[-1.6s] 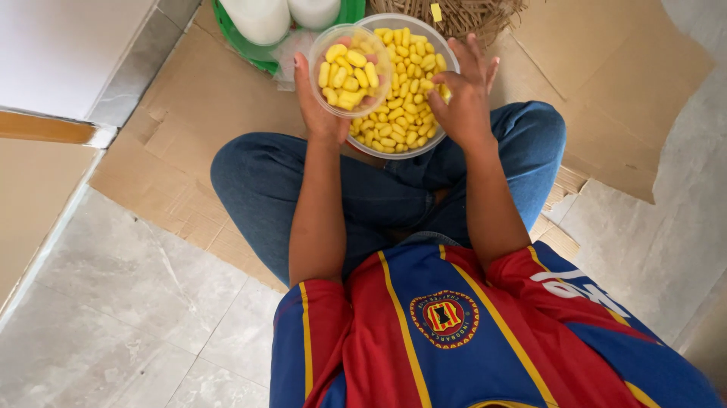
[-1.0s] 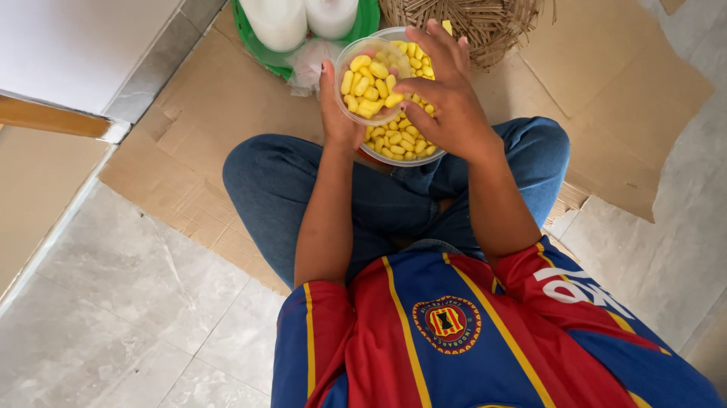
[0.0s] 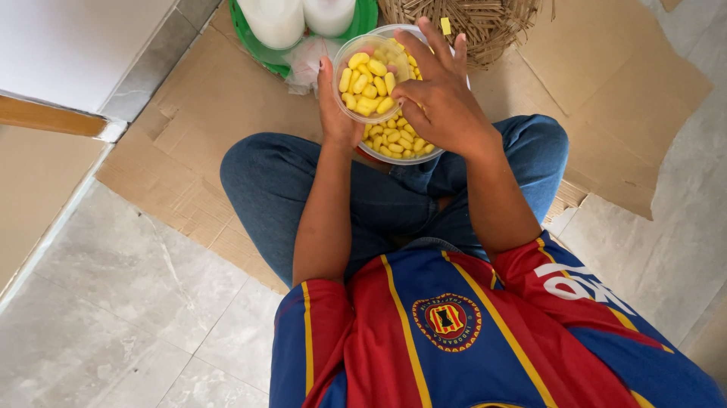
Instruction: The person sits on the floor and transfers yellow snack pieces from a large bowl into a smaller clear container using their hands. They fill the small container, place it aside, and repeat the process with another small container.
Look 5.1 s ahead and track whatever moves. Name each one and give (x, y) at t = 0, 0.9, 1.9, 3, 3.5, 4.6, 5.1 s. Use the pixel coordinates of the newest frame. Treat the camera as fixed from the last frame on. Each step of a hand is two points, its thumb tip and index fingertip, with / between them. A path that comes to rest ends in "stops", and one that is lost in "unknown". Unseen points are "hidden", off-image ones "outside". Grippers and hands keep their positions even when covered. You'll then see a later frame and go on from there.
small clear plastic container: (370, 79) (373, 78) (355, 59) (355, 59) (372, 66) (380, 71) (378, 73)
yellow snack piece: hidden hidden hidden hidden (450, 86) (406, 55) (391, 54)
left hand: (321, 60)/(371, 50) (325, 61)/(372, 51) (305, 37)/(361, 35) (305, 37)/(361, 34) (325, 38)/(378, 40) (338, 43)/(383, 44) (338, 42)/(384, 43)
right hand: (402, 96)/(399, 106) (446, 81)/(458, 46) (441, 92)/(459, 57) (455, 92)/(448, 88) (441, 89)/(447, 94) (411, 63)/(420, 63) (411, 66)/(411, 65)

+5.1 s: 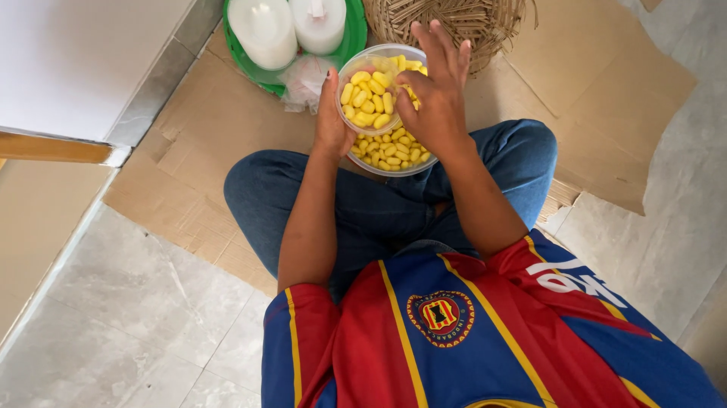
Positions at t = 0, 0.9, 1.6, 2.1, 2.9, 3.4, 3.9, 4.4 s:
small clear plastic container: (370, 96) (369, 95) (346, 83) (347, 83) (349, 83) (350, 83) (348, 84) (367, 90)
yellow snack piece: hidden hidden hidden hidden hidden hidden (417, 105) (410, 89)
left hand: (331, 70)/(374, 68) (327, 71)/(366, 65) (298, 71)/(347, 57) (299, 72)/(347, 58) (301, 70)/(349, 57) (302, 69)/(349, 56) (302, 71)/(348, 57) (325, 76)/(360, 62)
right hand: (401, 89)/(400, 89) (424, 91)/(416, 77) (433, 126)/(436, 101) (417, 141)/(420, 134) (452, 114)/(440, 109) (440, 108)/(424, 110) (419, 111)/(424, 111) (415, 95)/(419, 94)

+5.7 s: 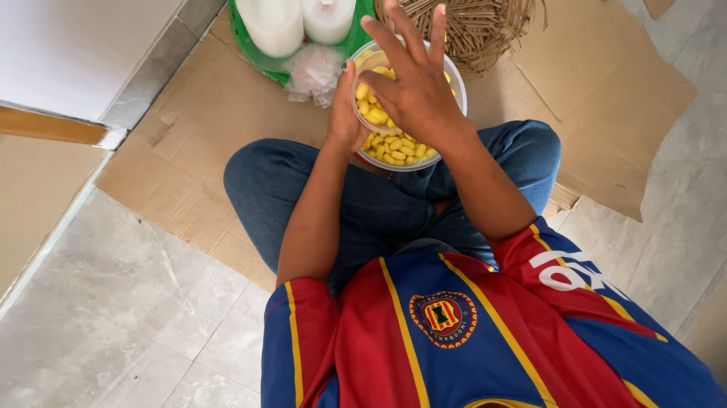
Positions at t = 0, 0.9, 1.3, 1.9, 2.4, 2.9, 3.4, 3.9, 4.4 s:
small clear plastic container: (385, 93) (386, 92) (379, 88) (362, 78) (364, 79) (367, 80) (374, 86) stops
yellow snack piece: hidden hidden hidden hidden hidden (447, 100) (402, 85) (368, 76) hidden
left hand: (350, 60)/(388, 56) (350, 60)/(387, 58) (338, 61)/(384, 58) (315, 59)/(368, 48) (317, 59)/(369, 51) (320, 57)/(367, 49) (331, 61)/(376, 55) (336, 59)/(376, 56) (337, 60)/(378, 56)
right hand: (364, 75)/(370, 81) (362, 87)/(369, 84) (410, 70)/(414, 61) (461, 104)/(463, 96) (449, 103)/(442, 97) (441, 101)/(437, 100) (411, 77)/(411, 73) (375, 77)/(372, 73) (372, 75)/(370, 65)

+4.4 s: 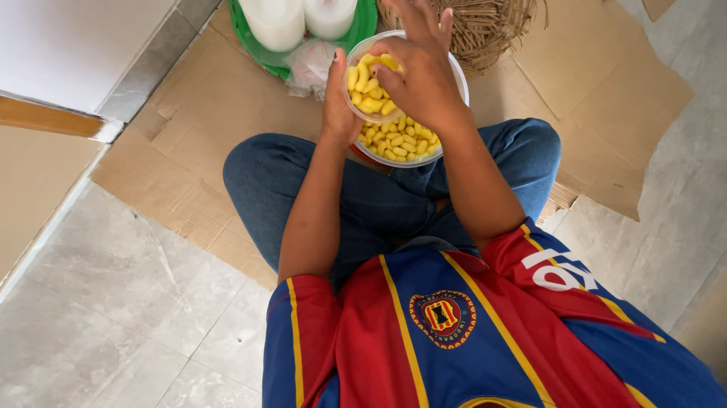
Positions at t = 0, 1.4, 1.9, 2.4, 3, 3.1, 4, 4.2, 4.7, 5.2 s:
small clear plastic container: (378, 82) (376, 82) (375, 80) (378, 80) (379, 81) (379, 80) (373, 76) (373, 75) (360, 68) (354, 64)
left hand: (340, 53)/(381, 49) (332, 52)/(382, 52) (332, 52)/(383, 50) (336, 52)/(382, 52) (336, 52)/(381, 48) (335, 51)/(380, 49) (329, 51)/(379, 46) (328, 50)/(380, 46) (312, 49)/(364, 37) (303, 50)/(353, 35)
right hand: (375, 68)/(374, 59) (378, 97)/(376, 100) (408, 84)/(394, 79) (371, 82)/(368, 77) (360, 89)/(361, 76) (376, 79)/(373, 62) (456, 63)/(460, 48) (481, 82)/(487, 69) (427, 112)/(423, 105) (375, 122)/(370, 114)

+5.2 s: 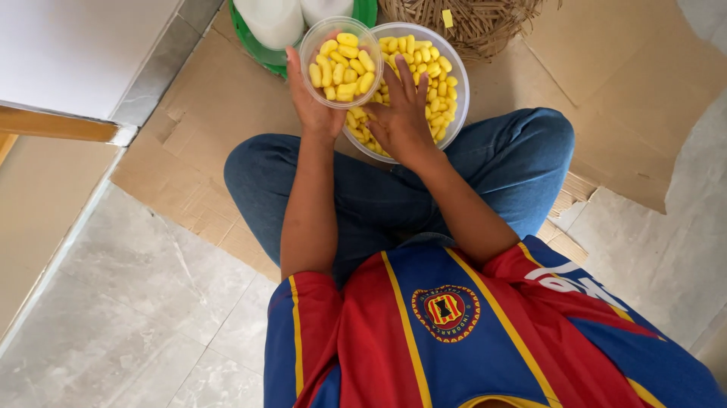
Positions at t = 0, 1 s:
right hand: (370, 120)/(364, 112) (415, 75)/(415, 70)

